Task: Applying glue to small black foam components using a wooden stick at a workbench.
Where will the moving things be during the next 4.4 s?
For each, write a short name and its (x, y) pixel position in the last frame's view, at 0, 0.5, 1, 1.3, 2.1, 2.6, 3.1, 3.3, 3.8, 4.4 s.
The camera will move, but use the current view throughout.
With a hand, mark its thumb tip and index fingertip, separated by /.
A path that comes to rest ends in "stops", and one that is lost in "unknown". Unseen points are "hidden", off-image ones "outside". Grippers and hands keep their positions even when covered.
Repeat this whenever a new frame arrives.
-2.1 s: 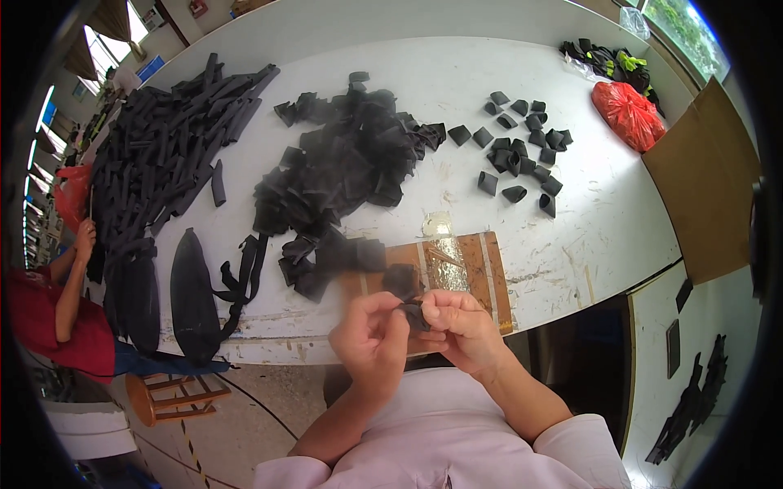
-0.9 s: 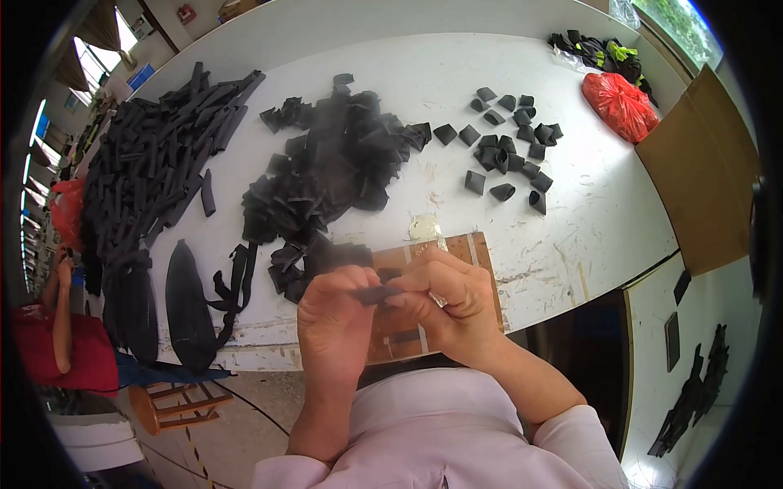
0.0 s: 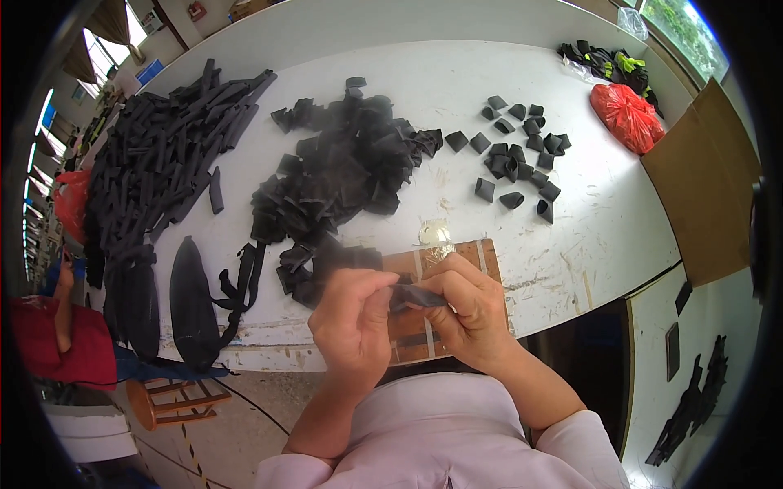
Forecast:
small black foam piece: (416, 297) (448, 310) (428, 318) (431, 326) hidden hidden hidden hidden hidden hidden
small black foam piece: hidden hidden hidden hidden hidden (388, 335) (430, 353) (437, 341) (421, 343) (408, 334)
left hand: (386, 283)/(387, 277) (416, 336)/(410, 314) (417, 333)/(411, 331) (422, 336)/(420, 334) (393, 308)/(395, 298) (365, 333)/(374, 325) (406, 339)/(405, 326) (416, 352)/(418, 337) (419, 345)/(415, 341) (402, 338)/(398, 325)
right hand: (413, 296)/(419, 292) (451, 327)/(436, 329) (447, 335)/(460, 322) (441, 334)/(447, 329) (450, 316)/(451, 314) (400, 337)/(409, 327) (431, 334)/(425, 337) (440, 320)/(434, 327) (424, 346)/(429, 330) (421, 331)/(416, 328)

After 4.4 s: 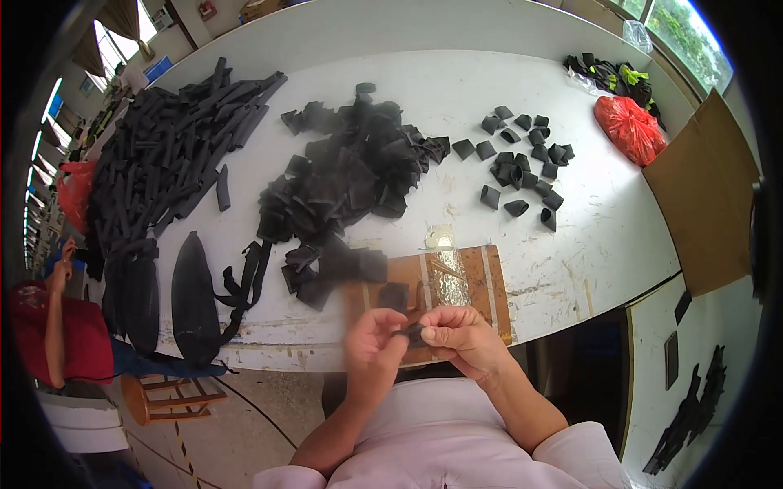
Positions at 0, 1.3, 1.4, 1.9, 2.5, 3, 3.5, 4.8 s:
small black foam piece: (414, 334) (399, 292) (400, 296) (405, 287) (412, 293) hidden hidden hidden
small black foam piece: (393, 297) hidden hidden hidden hidden (395, 300) (419, 327) (421, 318)
left hand: (407, 338)/(404, 324) (362, 293)/(370, 289) (366, 300)/(373, 294) (414, 294)/(409, 276) (404, 291)/(410, 283) (383, 299)/(378, 295) (371, 318)/(395, 312) (415, 329)/(412, 322)
right hand: (427, 331)/(422, 328) (416, 300)/(420, 282) (417, 302)/(419, 288) (426, 297)/(429, 283) (426, 296)/(428, 289) (430, 330)/(432, 326) (449, 317)/(447, 315) (419, 337)/(426, 320)

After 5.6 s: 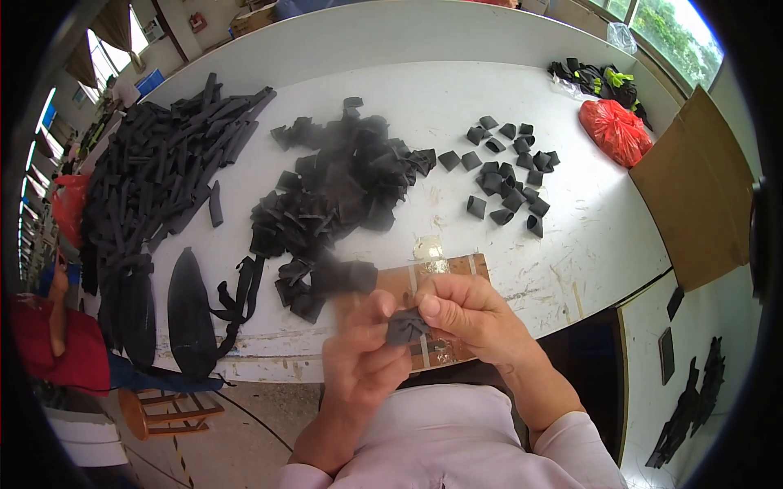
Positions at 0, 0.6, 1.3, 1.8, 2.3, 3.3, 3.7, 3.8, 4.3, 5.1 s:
small black foam piece: (406, 326) (422, 302) (396, 300) (400, 297) (405, 297) (418, 344) (417, 346) (415, 336) hidden hidden
small black foam piece: (361, 276) (361, 276) (361, 276) (361, 276) (361, 276) (361, 276) (361, 276) (361, 276) (380, 290) (424, 351)
left hand: (379, 318)/(384, 305) (397, 300)/(400, 279) (388, 306)/(383, 293) (381, 299)/(380, 292) (398, 300)/(390, 293) (397, 328)/(403, 330) (405, 318)/(408, 321) (400, 317)/(403, 320) (368, 294)/(365, 290) (405, 363)/(409, 358)
right hand: (422, 296)/(419, 321) (412, 318)/(423, 286) (410, 310)/(420, 298) (412, 313)/(411, 290) (422, 313)/(418, 293) (448, 328)/(440, 340) (417, 327)/(417, 323) (419, 332)/(420, 323) (439, 326)/(432, 329) (420, 332)/(410, 331)

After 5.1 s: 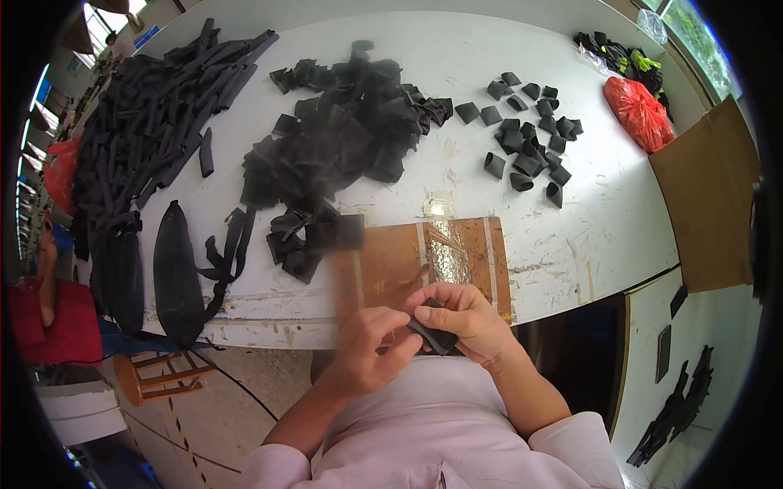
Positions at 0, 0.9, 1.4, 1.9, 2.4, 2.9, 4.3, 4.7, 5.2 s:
small black foam piece: (433, 330) (417, 305) (424, 305) (414, 284) (440, 284) (448, 278) (415, 268) (413, 272) (399, 281)
left hand: (408, 337)/(414, 333) (399, 306)/(394, 299) (395, 294)/(398, 287) (374, 273)/(386, 247) (410, 270)/(408, 257) (420, 274)/(419, 259) (365, 265)/(367, 262) (349, 260)/(362, 263) (337, 269)/(354, 267)
right hand: (426, 303)/(414, 300) (426, 303)/(427, 296) (441, 284)/(436, 310) (418, 247)/(411, 278) (434, 268)/(436, 247) (411, 301)/(419, 253) (435, 255)/(423, 244) (418, 252)/(405, 245) (420, 289)/(410, 262)

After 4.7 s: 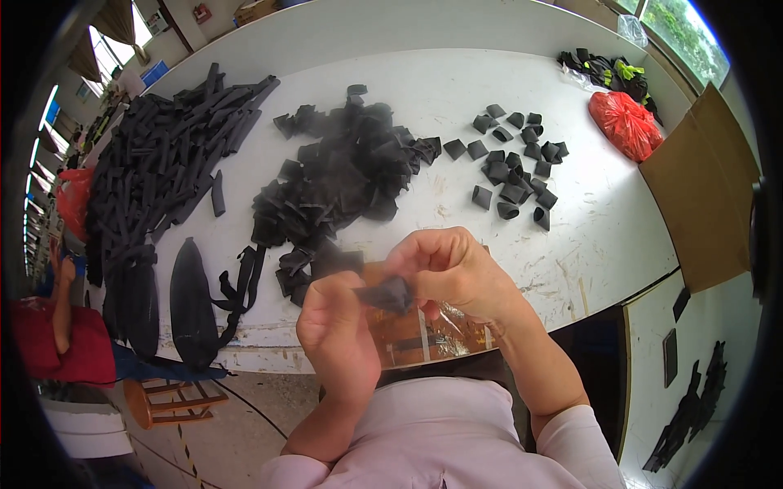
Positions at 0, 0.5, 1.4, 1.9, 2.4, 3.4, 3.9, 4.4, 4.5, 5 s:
small black foam piece: (347, 262) (347, 262) (347, 262) (353, 270) (349, 265) (420, 360) (409, 337) (406, 334) (407, 335) (394, 306)
left hand: (339, 289)/(351, 291) (330, 297)/(344, 295) (392, 294)/(388, 287) (347, 264)/(343, 266) (361, 271)/(349, 273) (403, 353)/(407, 349) (404, 339)/(401, 335) (396, 339)/(394, 325) (392, 330)/(391, 320) (371, 293)/(382, 277)
right hand: (399, 280)/(387, 275) (400, 311)/(391, 288) (414, 305)/(416, 290) (423, 331)/(425, 335) (398, 355)/(400, 352) (423, 338)/(424, 337) (412, 347)/(418, 333) (421, 327)/(417, 324) (424, 324)/(420, 331) (404, 274)/(400, 298)

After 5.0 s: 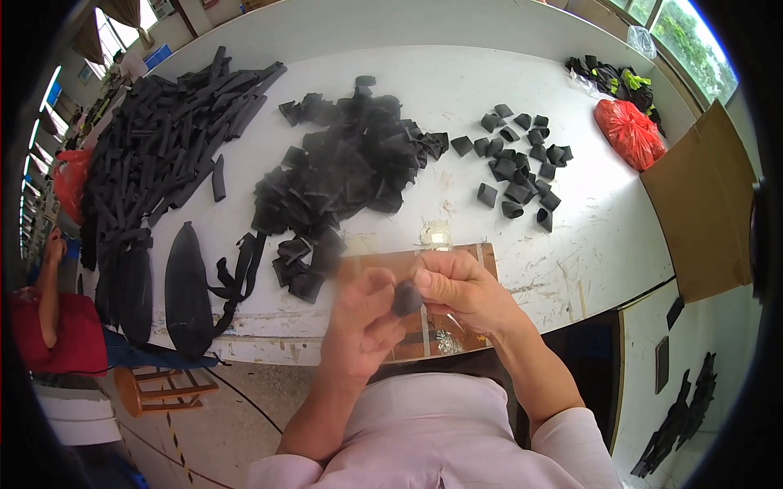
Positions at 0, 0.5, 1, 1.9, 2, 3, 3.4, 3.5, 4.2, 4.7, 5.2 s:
small black foam piece: hidden hidden hidden hidden hidden (446, 259) (400, 256) (378, 264) (387, 311) (411, 319) (403, 285)
small black foam piece: hidden hidden hidden hidden hidden (455, 260) (418, 252) (418, 252) (418, 252) (418, 252) hidden
left hand: (382, 284)/(392, 268) (371, 291)/(373, 275) (364, 289)/(366, 284) (372, 293)/(371, 290) (373, 294)/(372, 290) (431, 255)/(434, 246) (387, 267)/(385, 262) (369, 278)/(369, 274) (386, 335)/(380, 326) (391, 314)/(387, 293) (374, 280)/(384, 259)
right hand: (417, 266)/(410, 291) (407, 313)/(418, 281) (413, 298)/(422, 291) (492, 173)/(498, 174) (495, 170)/(497, 170) (459, 252)/(452, 243) (492, 221)/(489, 215) (481, 238)/(484, 238) (404, 329)/(403, 318) (429, 305)/(426, 329) (421, 251)/(420, 285)

